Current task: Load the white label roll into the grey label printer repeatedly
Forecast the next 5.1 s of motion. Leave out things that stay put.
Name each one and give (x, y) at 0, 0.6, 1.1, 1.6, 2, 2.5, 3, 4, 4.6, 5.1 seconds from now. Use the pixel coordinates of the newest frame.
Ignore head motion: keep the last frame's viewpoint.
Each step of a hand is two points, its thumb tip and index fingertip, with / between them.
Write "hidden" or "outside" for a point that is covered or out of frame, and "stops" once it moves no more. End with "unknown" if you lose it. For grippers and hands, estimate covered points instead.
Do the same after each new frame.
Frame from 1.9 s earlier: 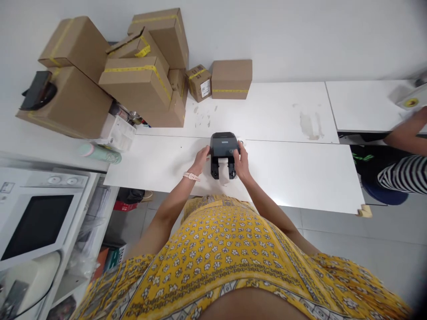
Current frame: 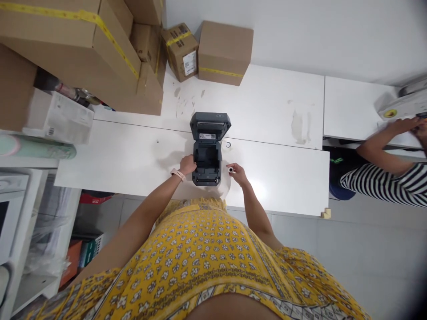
grey label printer: (207, 153) (207, 152) (209, 152) (207, 151) (209, 150) (209, 150) (208, 150) (205, 162) stops
large white label roll: (228, 146) (228, 146) (235, 151) (207, 158) (205, 159) (206, 157) (207, 157) hidden hidden hidden
right hand: (229, 173)/(228, 168) (229, 156)/(236, 142) (224, 165)/(222, 153) (208, 167)/(206, 153) (204, 163)/(203, 152) (200, 185)/(199, 174) (202, 187)/(199, 175) (217, 176)/(215, 163) (208, 188)/(213, 175) (210, 187)/(213, 175)

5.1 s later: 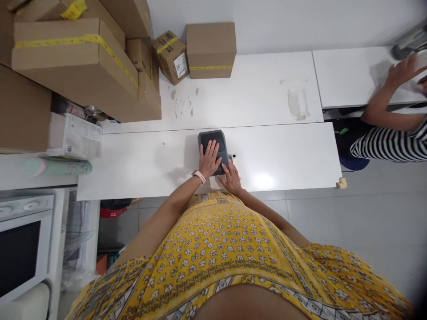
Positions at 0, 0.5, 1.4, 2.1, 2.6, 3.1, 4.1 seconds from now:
grey label printer: (213, 150) (214, 153) (213, 153) (213, 155) (214, 148) (212, 141) (212, 142)
large white label roll: hidden hidden hidden hidden (213, 152) (211, 150) (243, 128)
left hand: (220, 158)/(219, 144) (219, 182)/(217, 183) (199, 173)/(198, 169) (198, 158)/(203, 159) (189, 134)/(191, 132) (204, 157)/(200, 156) (205, 156)/(205, 155)
right hand: (220, 176)/(221, 164) (225, 162)/(223, 155) (215, 162)/(224, 145) (227, 154)/(225, 149) (229, 123)/(229, 108) (214, 140)/(209, 132) (241, 136)/(244, 123)

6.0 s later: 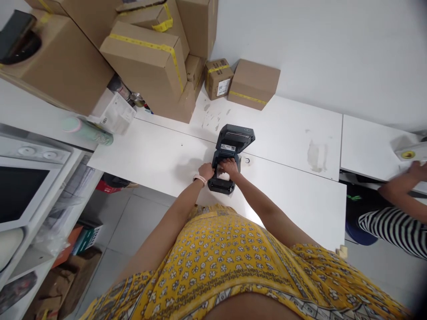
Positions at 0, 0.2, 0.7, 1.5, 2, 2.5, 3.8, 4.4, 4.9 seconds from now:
grey label printer: (227, 158) (227, 158) (227, 158) (228, 160) (226, 165) (225, 170) stops
left hand: (214, 169)/(211, 169) (214, 169)/(211, 169) (217, 170)/(211, 169) (220, 181)/(213, 173) (221, 189)/(210, 178) (218, 188)/(210, 176) (223, 194)/(221, 194) (210, 188)/(205, 180) (211, 170)/(215, 172)
right hand: (221, 169)/(221, 166) (220, 177)/(219, 174) (220, 188)/(217, 182) (246, 148)/(250, 137) (247, 147)/(239, 140) (224, 193)/(222, 182) (224, 192)/(223, 180) (223, 192)/(222, 182) (231, 184)/(234, 172)

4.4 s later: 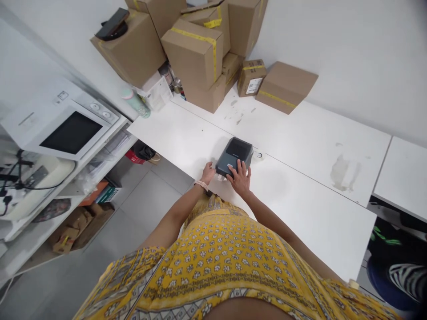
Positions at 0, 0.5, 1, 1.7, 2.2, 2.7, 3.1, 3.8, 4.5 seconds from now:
grey label printer: (234, 157) (234, 157) (234, 150) (239, 147) (240, 147) (241, 145) stops
left hand: (216, 170)/(215, 163) (222, 151)/(224, 155) (237, 133)/(238, 121) (244, 115)/(247, 111) (245, 113)/(246, 110) (248, 113)/(249, 110) (248, 113)/(249, 110) (248, 114)/(249, 111) (249, 108)/(250, 106)
right hand: (228, 175)/(229, 167) (236, 166)/(242, 159) (255, 133)/(268, 128) (262, 126)/(268, 119) (261, 125)/(267, 116) (261, 127)/(270, 117) (260, 126)/(270, 118) (260, 127)/(271, 119) (235, 158)/(232, 154)

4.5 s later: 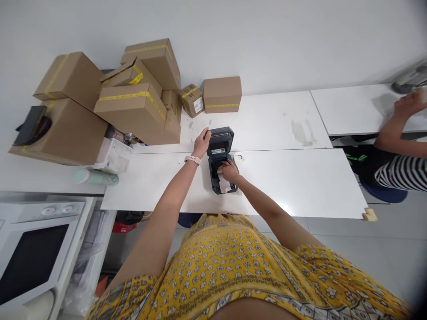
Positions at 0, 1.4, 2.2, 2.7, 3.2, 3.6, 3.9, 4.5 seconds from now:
small white label roll: (222, 172) (231, 174) (238, 172) (246, 167) (241, 167) (241, 168) (251, 166) (252, 168)
left hand: (211, 131)/(209, 128) (219, 172)/(213, 174) (217, 174)/(214, 173) (212, 178)/(211, 175) unknown
right hand: (224, 173)/(219, 171) (231, 175)/(229, 173) (240, 175)/(233, 173) (250, 166)/(240, 166) (245, 168)/(237, 168) (243, 166)/(235, 169) (253, 168)/(245, 166) (254, 173)/(250, 169)

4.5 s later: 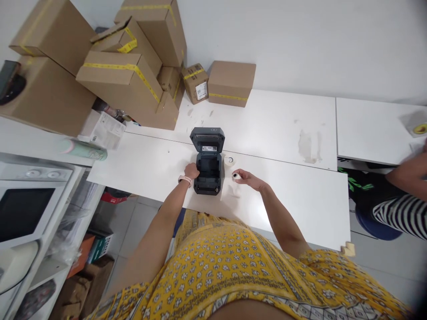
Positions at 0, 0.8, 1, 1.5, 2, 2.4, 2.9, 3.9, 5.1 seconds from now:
grey label printer: (208, 162) (208, 163) (209, 163) (209, 167) (209, 165) (209, 164) (208, 165) (203, 165) (196, 169)
large white label roll: (230, 161) (230, 161) (230, 161) (230, 161) (230, 161) (230, 161) (232, 160) (197, 169) (194, 171)
left hand: (196, 173)/(197, 171) (195, 173)/(196, 172) (195, 173)/(197, 173) (193, 170)/(195, 171) (194, 170)/(195, 171) (194, 170)/(195, 171) (193, 171)/(194, 172) (188, 175)/(189, 176) (186, 176)/(184, 179)
right hand: (236, 182)/(234, 176) (231, 184)/(233, 178) (232, 185)/(235, 174) (228, 166)/(233, 161) (232, 165)/(232, 166) (233, 166)/(237, 156) (230, 166)/(235, 155) (192, 175)/(195, 164) (189, 178)/(192, 166)

